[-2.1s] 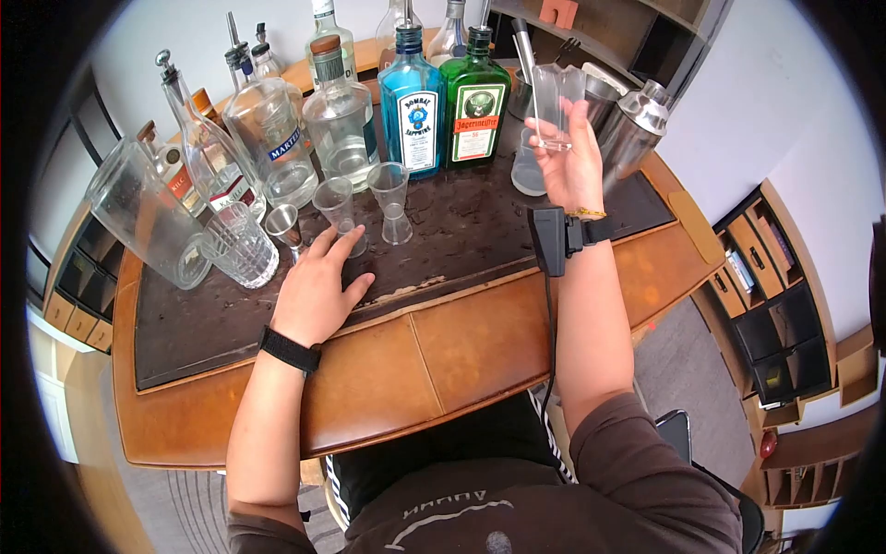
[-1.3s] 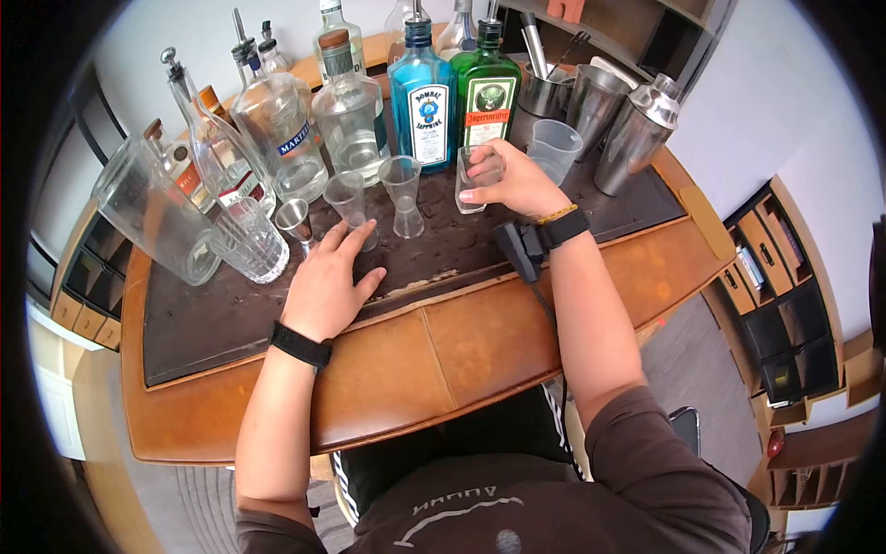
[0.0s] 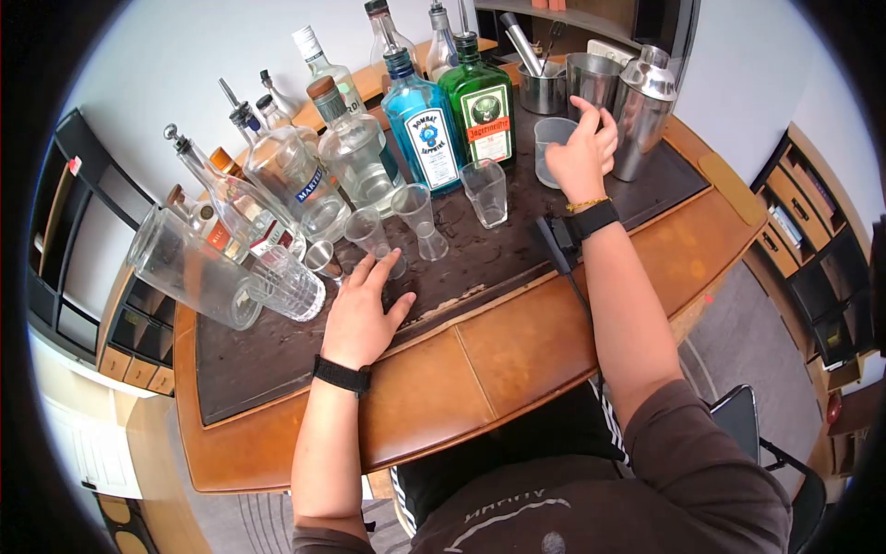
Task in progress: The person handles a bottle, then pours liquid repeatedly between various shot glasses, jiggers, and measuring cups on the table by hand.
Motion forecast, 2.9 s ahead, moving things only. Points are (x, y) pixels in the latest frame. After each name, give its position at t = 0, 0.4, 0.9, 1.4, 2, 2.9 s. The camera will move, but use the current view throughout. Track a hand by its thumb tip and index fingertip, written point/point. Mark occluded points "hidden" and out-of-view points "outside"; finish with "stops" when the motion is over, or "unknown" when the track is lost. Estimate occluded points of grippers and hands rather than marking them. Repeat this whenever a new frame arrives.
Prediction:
translucent plastic measuring cup: (552, 150) (556, 148) (544, 134) (525, 118) (514, 118) hidden
right hand: (556, 145)/(577, 102) (530, 161)/(592, 120) (521, 154)/(572, 124) (517, 145)/(549, 95) (517, 141)/(538, 89) unknown

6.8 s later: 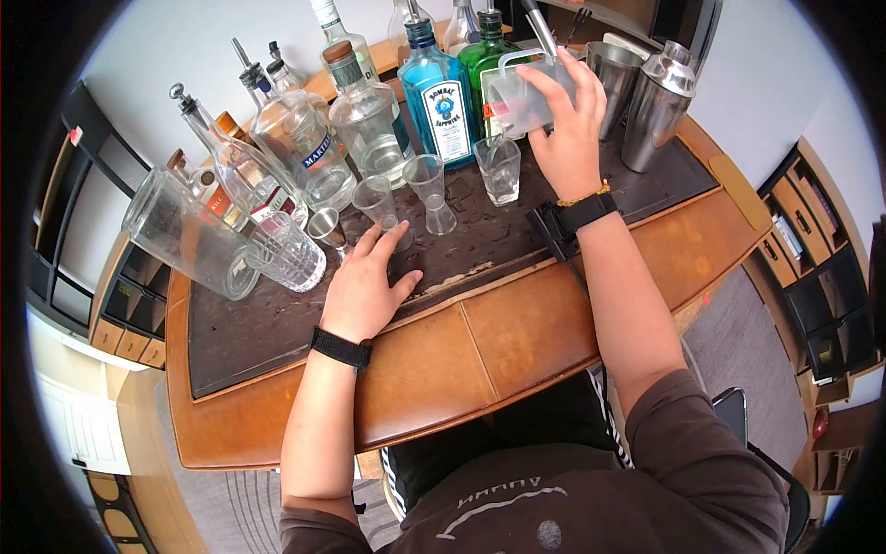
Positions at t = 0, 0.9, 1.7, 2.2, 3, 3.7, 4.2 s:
clear square shot glass: (498, 170) (498, 170) (498, 170) (491, 170) (492, 166) (488, 129) (474, 131)
translucent plastic measuring cup: (527, 97) (560, 128) (549, 137) (549, 137) (549, 137) hidden hidden
right hand: (541, 113)/(521, 70) (533, 143)/(586, 115) (500, 126)/(543, 72) (480, 189)/(467, 125) (468, 188)/(476, 150) (455, 162)/(487, 103) (450, 163)/(455, 99)

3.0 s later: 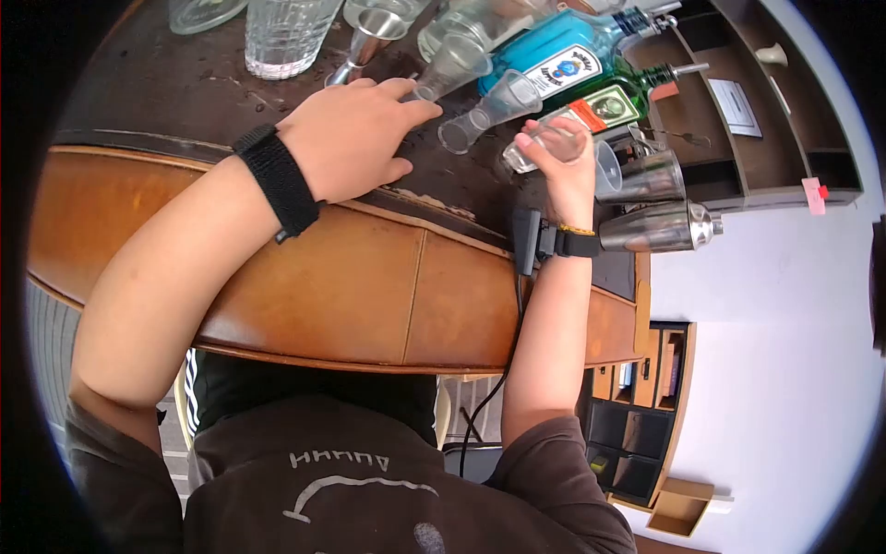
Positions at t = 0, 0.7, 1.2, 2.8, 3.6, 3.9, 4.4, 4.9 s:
clear square shot glass: (543, 144) (585, 124) (586, 116) (578, 114) (569, 108) (568, 105) (571, 104) (599, 129)
right hand: (517, 141)/(551, 122) (546, 117)/(615, 114) (547, 115)/(619, 92) (543, 113)/(613, 81) (546, 118)/(598, 74) (548, 120)/(594, 73) (555, 121)/(597, 73) (564, 112)/(629, 123)

